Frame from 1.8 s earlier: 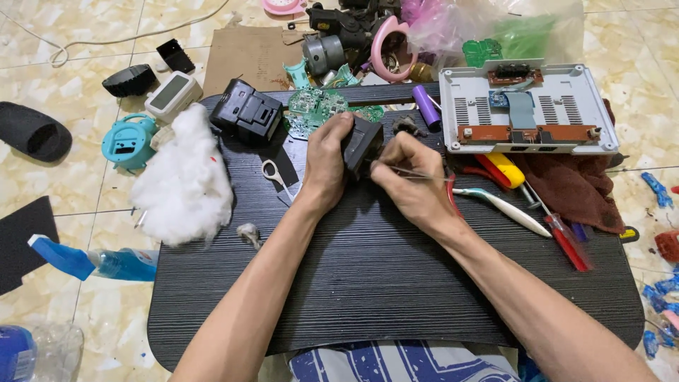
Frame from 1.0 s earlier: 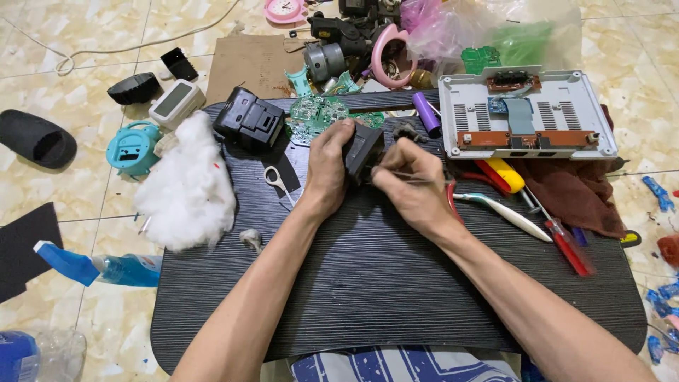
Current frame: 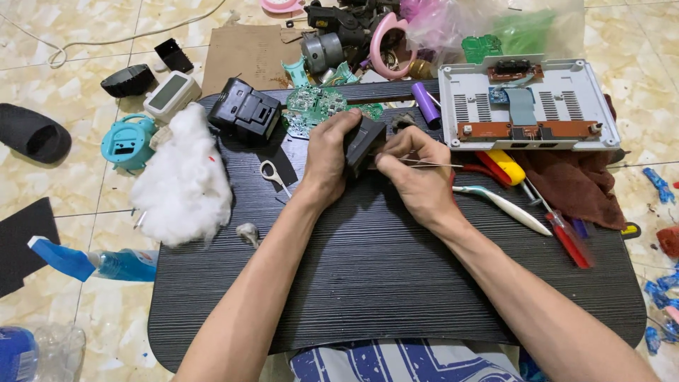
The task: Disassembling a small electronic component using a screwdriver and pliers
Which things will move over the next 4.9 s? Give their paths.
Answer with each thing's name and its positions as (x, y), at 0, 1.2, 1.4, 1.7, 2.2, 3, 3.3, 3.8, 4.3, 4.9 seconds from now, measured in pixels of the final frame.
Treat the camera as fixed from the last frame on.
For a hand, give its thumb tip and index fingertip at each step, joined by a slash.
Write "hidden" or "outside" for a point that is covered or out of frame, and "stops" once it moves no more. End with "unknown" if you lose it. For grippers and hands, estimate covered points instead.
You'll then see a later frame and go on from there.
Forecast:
metal tweezers: (416, 164) (414, 168) (408, 175) (407, 174) (417, 160) (412, 170) (408, 173) (414, 165) (406, 176) (404, 180)
left hand: (367, 111)/(374, 117) (361, 108)/(367, 119) (359, 108)/(368, 116) (365, 108)/(374, 113) (372, 105)/(389, 108) stops
right hand: (378, 160)/(386, 163) (373, 163)/(383, 166) (369, 173)/(380, 175) (370, 169)/(378, 172) (378, 159)/(386, 162) (372, 170)/(381, 172) (369, 176)/(377, 175) (374, 165)/(383, 167) (372, 171)/(378, 175) (368, 172)/(376, 175)

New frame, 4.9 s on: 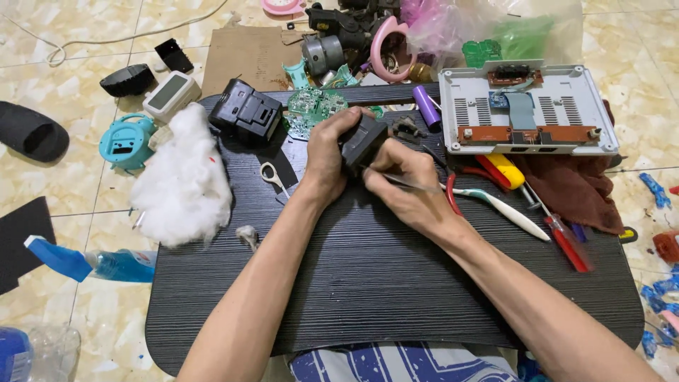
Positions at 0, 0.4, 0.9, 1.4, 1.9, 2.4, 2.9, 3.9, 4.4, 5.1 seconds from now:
black plastic box housing: (363, 143) (367, 137) (373, 136) (379, 142) (371, 147) (361, 151) (380, 133) (372, 137) (364, 137) (377, 140)
metal tweezers: (401, 181) (408, 171) (410, 172) (414, 166) (413, 170) (413, 168) (423, 167) (413, 173) (398, 182) (406, 172)
left hand: (368, 111)/(384, 112) (367, 111)/(373, 98) (377, 113)/(381, 100) (375, 121)/(375, 108) (366, 153)/(356, 128) (366, 191)/(333, 158) (387, 129)/(361, 128) (365, 108)/(383, 98) (360, 105)/(380, 96) (383, 116)/(381, 102)
right hand: (366, 173)/(373, 176) (374, 167)/(380, 168) (371, 169)/(377, 163) (374, 166)/(381, 161) (376, 173)/(380, 169) (377, 176)/(377, 170) (380, 167)/(386, 162) (376, 167)/(383, 166) (364, 178)/(370, 176) (375, 172)/(382, 171)

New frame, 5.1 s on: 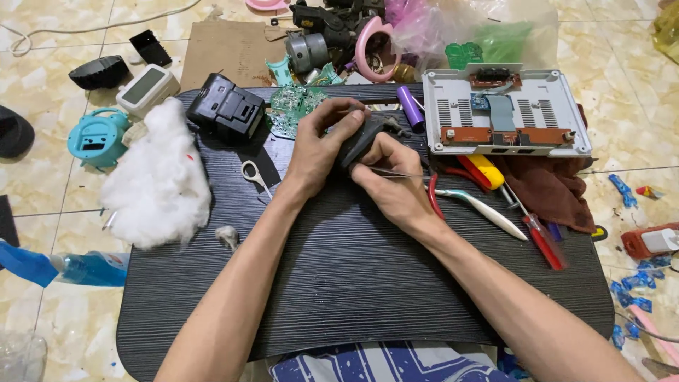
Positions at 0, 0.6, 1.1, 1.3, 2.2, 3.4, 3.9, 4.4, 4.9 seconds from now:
black plastic box housing: (360, 140) (357, 143) (360, 144) (362, 140) (359, 139) (346, 137) stops
left hand: (366, 117)/(364, 103) (360, 124)/(361, 111) (361, 122)/(361, 111) (361, 121)/(361, 110) (359, 114)/(361, 107) (346, 105)/(361, 107) (340, 104)/(357, 108) (336, 95)/(352, 103) (341, 101)/(358, 107)
right hand: (358, 172)/(365, 171) (355, 172)/(361, 169) (355, 173)/(362, 168) (356, 171)/(360, 166) (358, 169)/(365, 164) (348, 166)/(356, 165) (341, 175)/(347, 172) (345, 166)/(350, 167) (349, 169)/(355, 168)

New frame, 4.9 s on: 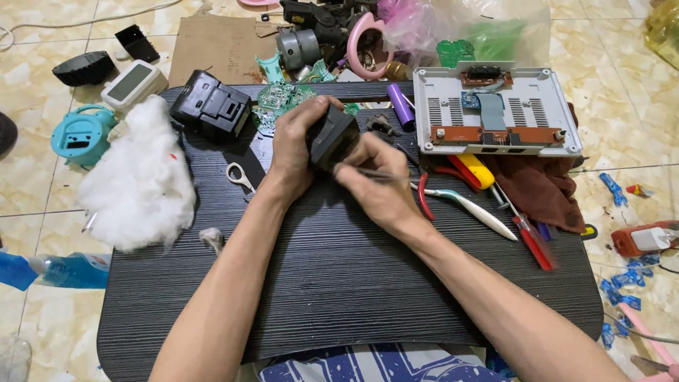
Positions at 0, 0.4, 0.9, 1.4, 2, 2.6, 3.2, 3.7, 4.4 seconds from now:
black plastic box housing: (333, 137) (333, 138) (330, 138) (330, 140) (330, 140) (328, 138) (328, 138) (327, 141) (310, 123)
metal tweezers: (372, 173) (369, 177) (363, 182) (364, 184) (360, 187) (358, 187) (365, 177) (362, 185) (349, 208)
left hand: (330, 103)/(348, 107) (330, 104)/(346, 107) (327, 103)/(346, 107) (325, 105)/(342, 111) (326, 105)/(345, 109) (328, 103)/(345, 107) (324, 104)/(343, 108) (326, 104)/(345, 111) (290, 89)/(312, 91)
right hand: (339, 171)/(346, 170) (335, 174)/(342, 174) (327, 179)/(332, 178) (327, 180)/(334, 179) (329, 177)/(334, 177) (322, 181)/(330, 182) (330, 176)/(336, 177) (321, 184)/(330, 184) (371, 171)/(357, 174)

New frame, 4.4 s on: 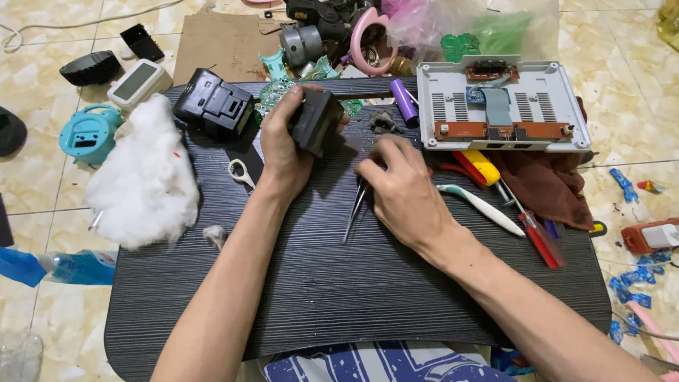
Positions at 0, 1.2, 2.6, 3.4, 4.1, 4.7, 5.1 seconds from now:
black plastic box housing: (316, 121) (324, 124) (336, 133) (334, 130) (335, 133) (335, 135) (331, 131)
metal tweezers: (355, 207) (355, 225) stops
dirty dark gray cotton wad: (384, 123) (382, 129) (403, 144) hidden hidden hidden hidden
left hand: (295, 88)/(318, 89) (303, 89)/(326, 93) (322, 96)/(342, 99) (337, 103)/(352, 107) (336, 105)/(352, 107) (333, 106)/(350, 104) (331, 98)/(352, 99)
right hand: (378, 169)/(364, 173) (391, 139)/(385, 132) (389, 135)/(379, 123) (339, 166)/(334, 159) (343, 174)/(338, 165) (341, 172)/(333, 168) (339, 169)/(336, 161)

